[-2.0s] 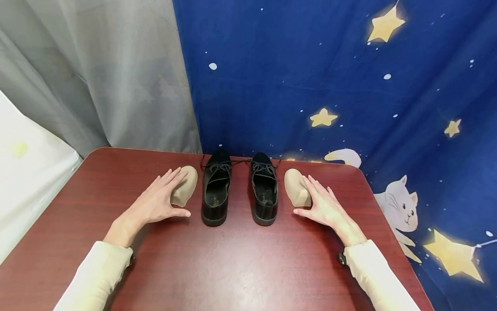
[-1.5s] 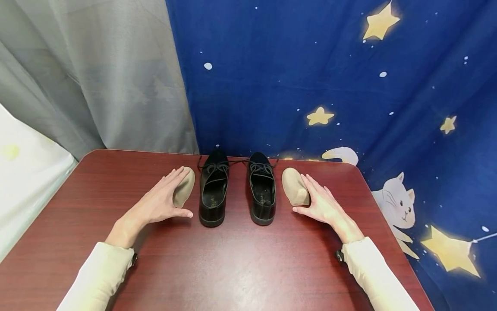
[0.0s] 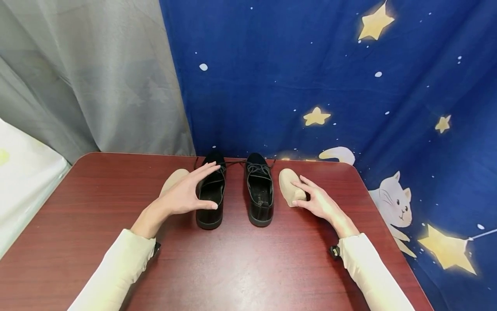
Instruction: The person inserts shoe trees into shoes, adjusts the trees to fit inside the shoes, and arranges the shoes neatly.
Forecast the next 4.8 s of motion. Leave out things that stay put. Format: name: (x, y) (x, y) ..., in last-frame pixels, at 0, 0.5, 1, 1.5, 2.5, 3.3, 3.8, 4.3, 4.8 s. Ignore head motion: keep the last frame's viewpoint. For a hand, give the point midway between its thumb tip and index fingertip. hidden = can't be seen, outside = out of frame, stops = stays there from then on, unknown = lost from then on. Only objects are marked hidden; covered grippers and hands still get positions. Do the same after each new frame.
left hand: (213, 186) (220, 185) (226, 184) (232, 186) (242, 186) (247, 185) (248, 185) stops

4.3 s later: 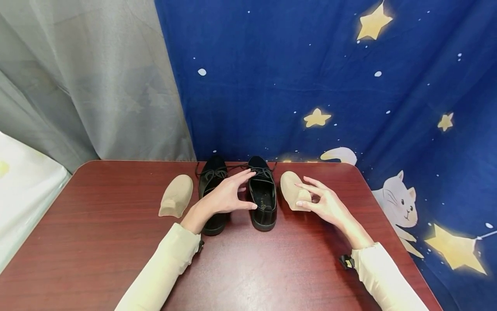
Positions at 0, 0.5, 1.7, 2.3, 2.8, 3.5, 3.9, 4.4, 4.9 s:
beige shoe tree: (294, 191) (295, 190) (292, 194) (292, 196) (293, 197) (287, 202) (283, 205) (281, 204) (277, 204)
right hand: (293, 194) (294, 194) (291, 197) (291, 200) (292, 202) (288, 207) (284, 207) (282, 206) (279, 206)

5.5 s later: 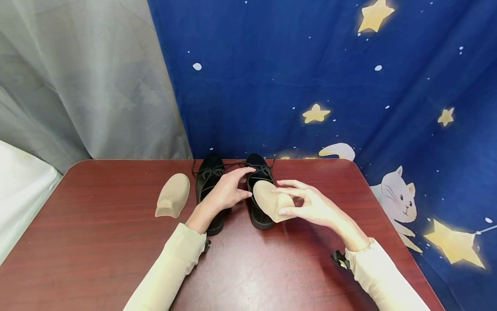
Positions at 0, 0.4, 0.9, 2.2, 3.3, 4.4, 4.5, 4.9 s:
beige shoe tree: (273, 201) (271, 200) (269, 200) (266, 197) (266, 194) (263, 192) stops
right hand: (274, 204) (272, 204) (269, 202) (266, 198) (266, 193) (262, 191) (261, 190) (261, 187)

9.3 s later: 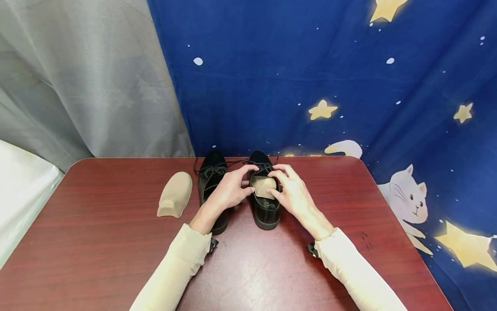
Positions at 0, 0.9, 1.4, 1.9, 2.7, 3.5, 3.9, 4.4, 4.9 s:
left hand: (252, 180) (252, 180) (255, 180) (255, 180) (244, 175) (221, 172) (213, 174) (200, 178) (195, 181)
right hand: (264, 183) (265, 182) (264, 178) (265, 175) (257, 180) (246, 179) (244, 179) (240, 177) (237, 176)

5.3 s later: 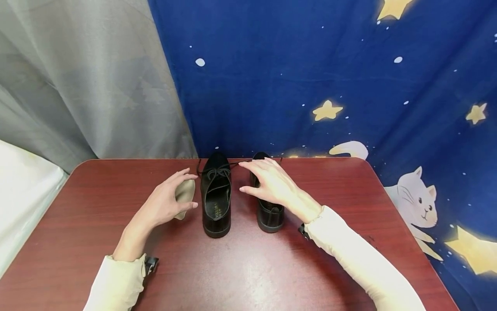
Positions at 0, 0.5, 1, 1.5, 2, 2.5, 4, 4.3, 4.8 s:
left hand: (192, 191) (185, 195) (183, 200) (182, 202) (182, 204) (182, 206) (180, 197) stops
right hand: (236, 177) (232, 178) (229, 179) (224, 177) (221, 181) (220, 180) stops

